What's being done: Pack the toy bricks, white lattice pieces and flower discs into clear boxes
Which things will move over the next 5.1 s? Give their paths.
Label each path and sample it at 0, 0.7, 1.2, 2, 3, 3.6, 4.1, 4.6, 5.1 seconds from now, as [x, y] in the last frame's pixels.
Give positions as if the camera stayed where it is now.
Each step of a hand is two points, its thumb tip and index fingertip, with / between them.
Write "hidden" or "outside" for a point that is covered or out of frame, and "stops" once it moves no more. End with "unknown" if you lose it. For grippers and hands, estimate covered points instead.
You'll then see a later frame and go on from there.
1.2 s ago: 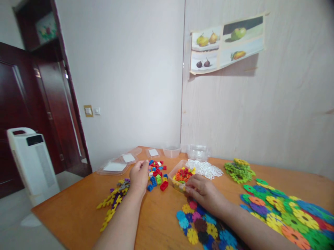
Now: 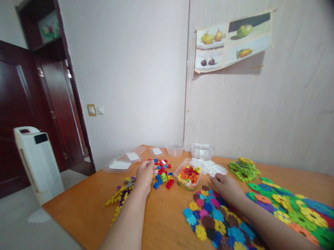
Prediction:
left hand: [153, 161]/[154, 163] [137, 160]/[141, 160] [126, 163]/[135, 161] [133, 162]/[141, 163] [136, 162]/[145, 164] stops
right hand: [211, 176]/[217, 187] [189, 173]/[186, 175] [176, 161]/[173, 160] [167, 168]/[160, 167] [166, 162]/[166, 163] [165, 169]/[161, 169] [166, 167]/[165, 166] [175, 166]/[174, 166] [156, 180]/[157, 178]

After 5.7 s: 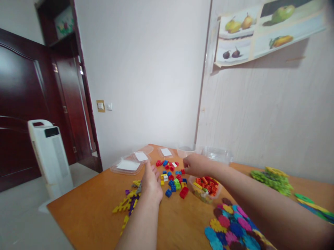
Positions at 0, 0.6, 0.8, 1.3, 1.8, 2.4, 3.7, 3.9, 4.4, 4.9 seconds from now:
small yellow brick: [162, 183] [162, 183] [163, 182] [194, 170] hidden hidden hidden hidden hidden hidden
right hand: [187, 171]/[187, 170] [169, 184]/[169, 182] [166, 186]/[167, 182] [194, 171]/[197, 171] [173, 166]/[170, 164] [169, 170]/[168, 169] [189, 172]/[181, 166] [188, 176]/[179, 171] [184, 171]/[183, 173] [182, 174]/[179, 172]

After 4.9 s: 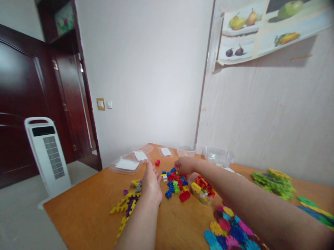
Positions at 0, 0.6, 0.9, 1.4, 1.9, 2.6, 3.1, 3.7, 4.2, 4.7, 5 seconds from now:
right hand: [181, 175]/[178, 172] [186, 167]/[186, 167] [206, 167]/[205, 167] [182, 179]/[181, 175] [184, 171]/[184, 169] [189, 169]/[185, 168] [172, 176]/[167, 177] [169, 179]/[168, 178] [168, 184]/[168, 179] [177, 166]/[180, 166] [202, 166]/[205, 166]

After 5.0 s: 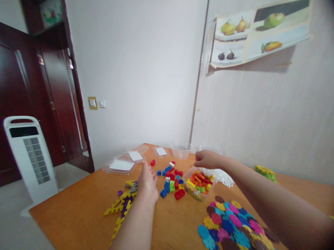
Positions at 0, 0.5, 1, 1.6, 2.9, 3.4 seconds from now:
right hand: [196, 165]/[199, 164] [184, 169]/[180, 167] [177, 173]/[176, 171] [196, 167]/[195, 166] [184, 168]/[185, 168] [175, 172]/[174, 174]

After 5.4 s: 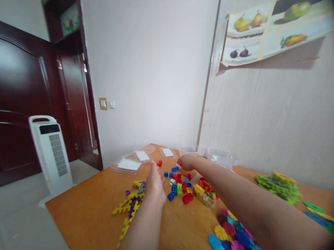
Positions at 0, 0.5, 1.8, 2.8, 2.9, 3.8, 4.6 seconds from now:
small white brick: hidden [180, 165] [181, 167] [211, 171] [212, 171] hidden hidden
left hand: [152, 162]/[159, 165] [153, 162]/[158, 165] [152, 162]/[158, 165] [152, 162]/[157, 166] [152, 162]/[157, 165] [144, 163]/[151, 166] [149, 162]/[156, 165]

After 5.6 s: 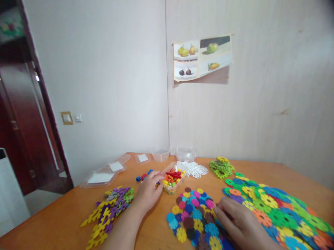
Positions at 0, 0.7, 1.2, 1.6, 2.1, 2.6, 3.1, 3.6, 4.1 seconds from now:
left hand: [163, 185]/[166, 182] [171, 183]/[171, 186] [169, 184]/[171, 181] [150, 183]/[152, 183] [157, 194]/[155, 193] [151, 188]/[151, 189] [155, 184]/[155, 186] [152, 175]/[153, 175] [150, 183]/[151, 185]
right hand: [215, 212]/[224, 225] [217, 205]/[223, 218] [215, 202]/[221, 214] stops

